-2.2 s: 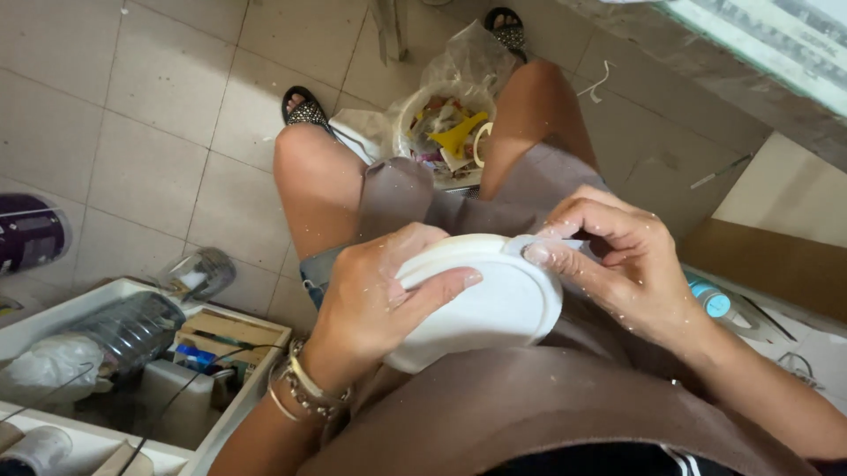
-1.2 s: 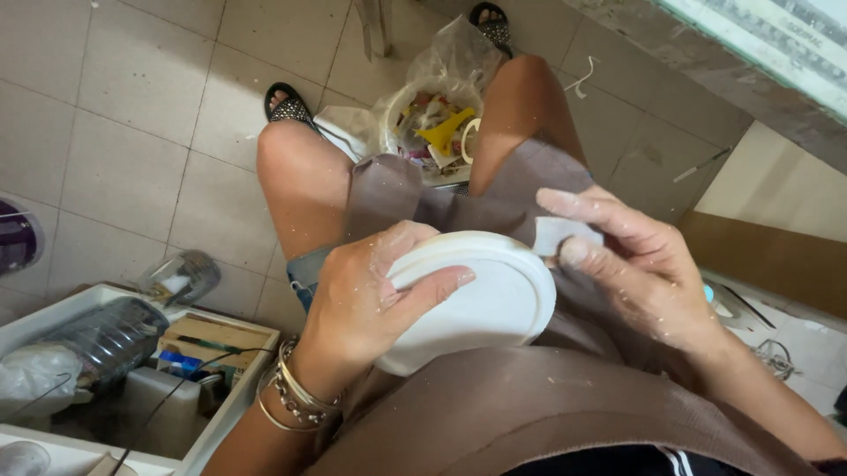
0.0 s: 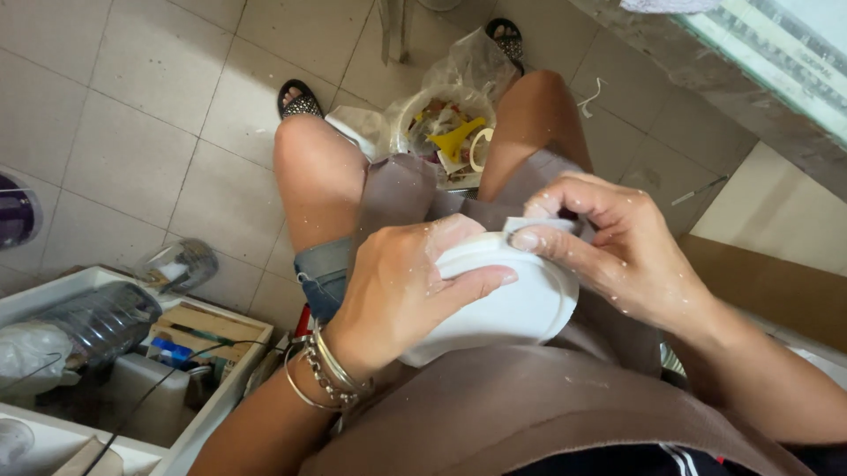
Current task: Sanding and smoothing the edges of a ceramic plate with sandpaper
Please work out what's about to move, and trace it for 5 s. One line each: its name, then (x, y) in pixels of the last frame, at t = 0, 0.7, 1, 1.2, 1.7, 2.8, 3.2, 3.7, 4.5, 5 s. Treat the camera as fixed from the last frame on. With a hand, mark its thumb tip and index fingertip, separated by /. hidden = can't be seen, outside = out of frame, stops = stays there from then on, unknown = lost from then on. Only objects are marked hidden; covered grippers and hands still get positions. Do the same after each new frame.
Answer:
white round plate: (484, 301) (486, 304) (483, 307) (481, 305) (476, 305) (494, 300) (495, 301) (458, 262) (395, 113) (393, 118)
small folded grey sandpaper: (535, 229) (516, 235) (486, 242) (532, 237) (553, 243) (525, 224) (509, 229) (610, 169) (519, 196) (522, 196)
left hand: (508, 282)/(471, 258) (511, 287)/(474, 261) (508, 285)/(465, 269) (504, 285)/(463, 270) (496, 283)/(469, 264) (481, 292)/(476, 258) (485, 291)/(469, 269) (422, 251)/(416, 213) (335, 169)/(320, 116) (394, 189)/(357, 140)
right hand: (517, 244)/(521, 237) (503, 248)/(504, 233) (478, 249)/(477, 238) (518, 251)/(521, 238) (536, 252)/(545, 252) (507, 246)/(505, 223) (491, 251)/(493, 232) (605, 186)/(601, 178) (509, 205)/(529, 198) (502, 204)/(522, 209)

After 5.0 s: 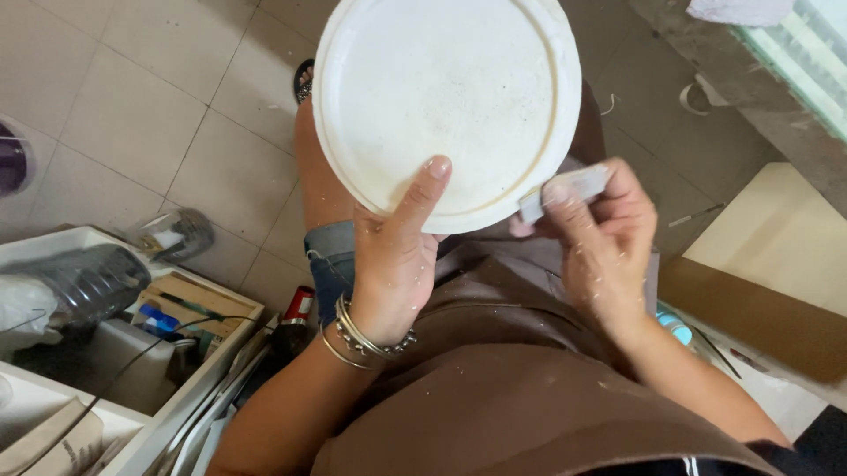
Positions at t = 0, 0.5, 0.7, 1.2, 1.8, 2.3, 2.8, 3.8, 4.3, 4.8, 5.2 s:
white round plate: (447, 100) (441, 99) (445, 98) (449, 95) (438, 93) (435, 97) (426, 97) (470, 138) (531, 122) (441, 202) (479, 182)
small folded grey sandpaper: (564, 192) (541, 218) (507, 240) (500, 243) (495, 246) (491, 250) (610, 182) (576, 195) (581, 212) (585, 228) (588, 240)
left hand: (442, 170)/(404, 119) (451, 182)/(411, 126) (455, 187)/(416, 134) (456, 188)/(410, 130) (450, 190)/(408, 136) (444, 189)/(398, 136) (436, 193)/(373, 133) (450, 214)/(381, 150) (429, 270)/(436, 228) (364, 286)/(371, 285) (446, 212)/(381, 124)
right hand: (544, 197)/(561, 205) (516, 225)/(535, 228) (502, 237)/(524, 244) (504, 236)/(524, 240) (491, 243)/(510, 242) (496, 240)/(516, 243) (585, 187)/(608, 197) (555, 199)/(534, 180) (582, 210)/(602, 196) (487, 230)/(494, 234) (544, 243)/(557, 236)

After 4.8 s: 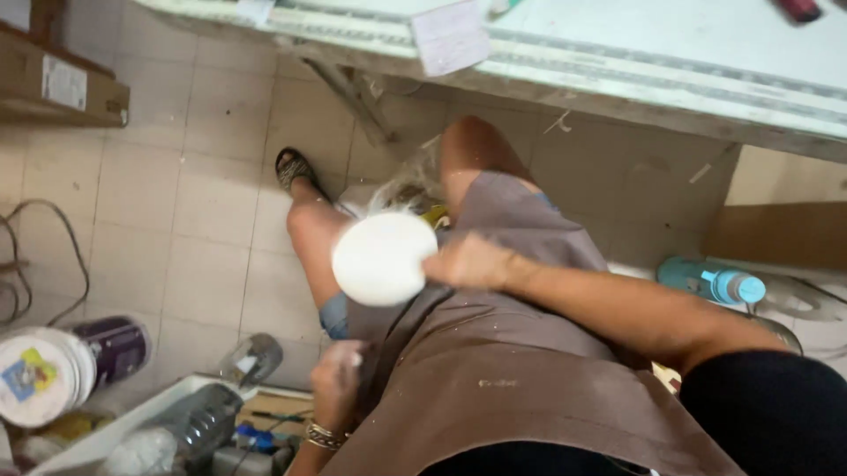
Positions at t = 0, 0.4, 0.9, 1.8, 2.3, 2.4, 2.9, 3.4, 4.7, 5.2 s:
white round plate: (384, 258) (364, 238) (344, 248) (393, 296) (390, 299) (386, 305) (407, 172) (415, 168) (374, 186) (440, 198)
small folded grey sandpaper: (464, 237) (474, 244) (496, 250) (558, 265) (555, 275) (548, 273) (517, 269) (514, 261) hidden (419, 328)
left hand: (362, 346)/(368, 343) (327, 269)/(291, 227) (254, 271)/(275, 250) (306, 306)/(311, 311) (325, 295)/(303, 286) (330, 289)/(301, 273) (256, 322)/(259, 347) (374, 289)/(373, 274) (273, 281)/(309, 265) (343, 323)/(353, 270)
right hand: (430, 265)/(438, 266) (440, 261)/(450, 250) (502, 202)/(487, 210) (509, 273)/(509, 284) (512, 288)/(499, 282) (505, 292)/(482, 277) (484, 258)/(477, 249) (483, 247)/(481, 243) (520, 257)/(520, 234) (430, 332)/(428, 321)

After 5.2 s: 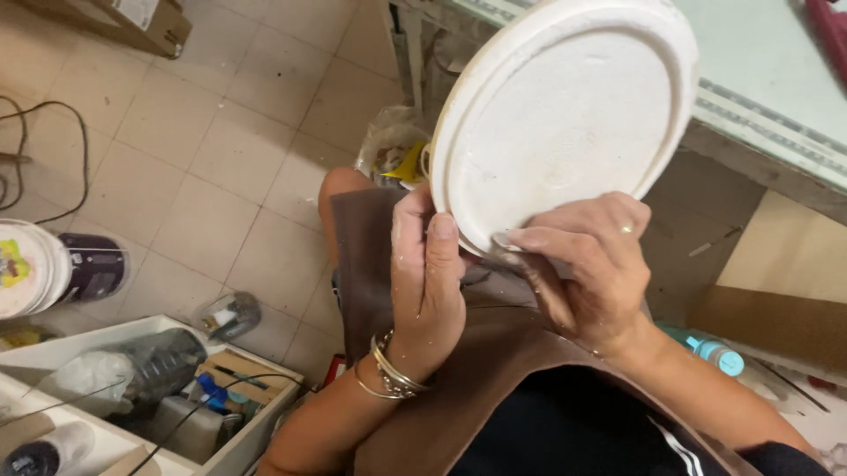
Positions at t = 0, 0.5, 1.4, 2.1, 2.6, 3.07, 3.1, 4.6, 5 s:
white round plate: (564, 126) (543, 117) (545, 112) (540, 114) (508, 105) (509, 114) (508, 115) (519, 149) (513, 155)
small folded grey sandpaper: (507, 242) (492, 235) (490, 233) (496, 233) (568, 229) (567, 221) (568, 219) hidden hidden
left hand: (436, 220)/(444, 185) (443, 209)/(453, 190) (452, 215)/(448, 186) (454, 215)/(448, 188) (422, 208)/(422, 183) (415, 209)/(417, 175) (416, 210)/(417, 177) (406, 215)/(416, 198) (346, 162)/(355, 161)
right hand: (517, 248)/(518, 237) (504, 236)/(494, 229) (499, 236)/(497, 230) (499, 236)/(500, 230) (578, 228)/(569, 225) (596, 209)/(556, 212) (592, 209)/(557, 209) (586, 216)/(562, 213) (567, 219)/(563, 213)

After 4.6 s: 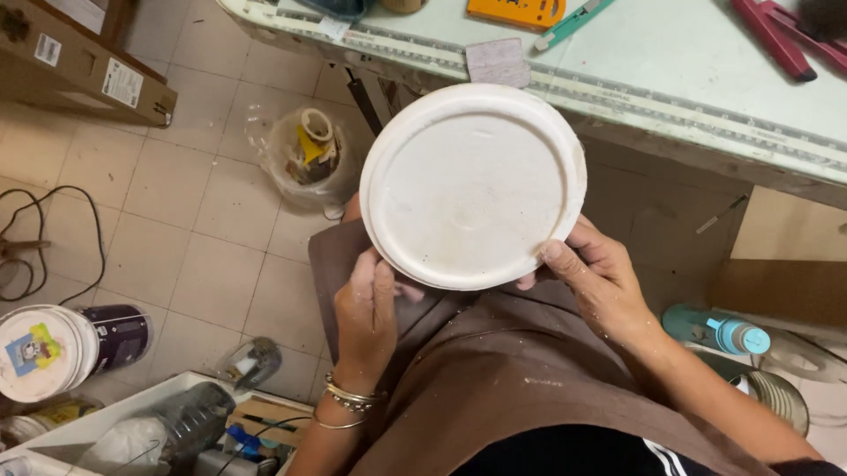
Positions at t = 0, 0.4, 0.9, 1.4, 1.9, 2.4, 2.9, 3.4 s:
white round plate: (472, 186) (470, 191) (421, 178) (408, 169) (358, 179) (328, 202) (366, 194) (461, 114)
flat orange cutter tool: (516, 7) (516, 7) (516, 7) (516, 7) (516, 7) (516, 7) (516, 7) outside
left hand: (378, 265)/(388, 243) (326, 210)/(336, 207) (368, 185)/(330, 134) (350, 227)/(320, 201) (317, 212)/(268, 205) (269, 197)/(276, 189) (279, 159)/(300, 186) (381, 62)/(395, 95)
right hand: (543, 245)/(522, 243) (530, 246)/(528, 239) (453, 184)/(460, 200) (410, 180)/(413, 170) (391, 207)/(401, 217) (511, 69)/(489, 41) (510, 3)/outside outside

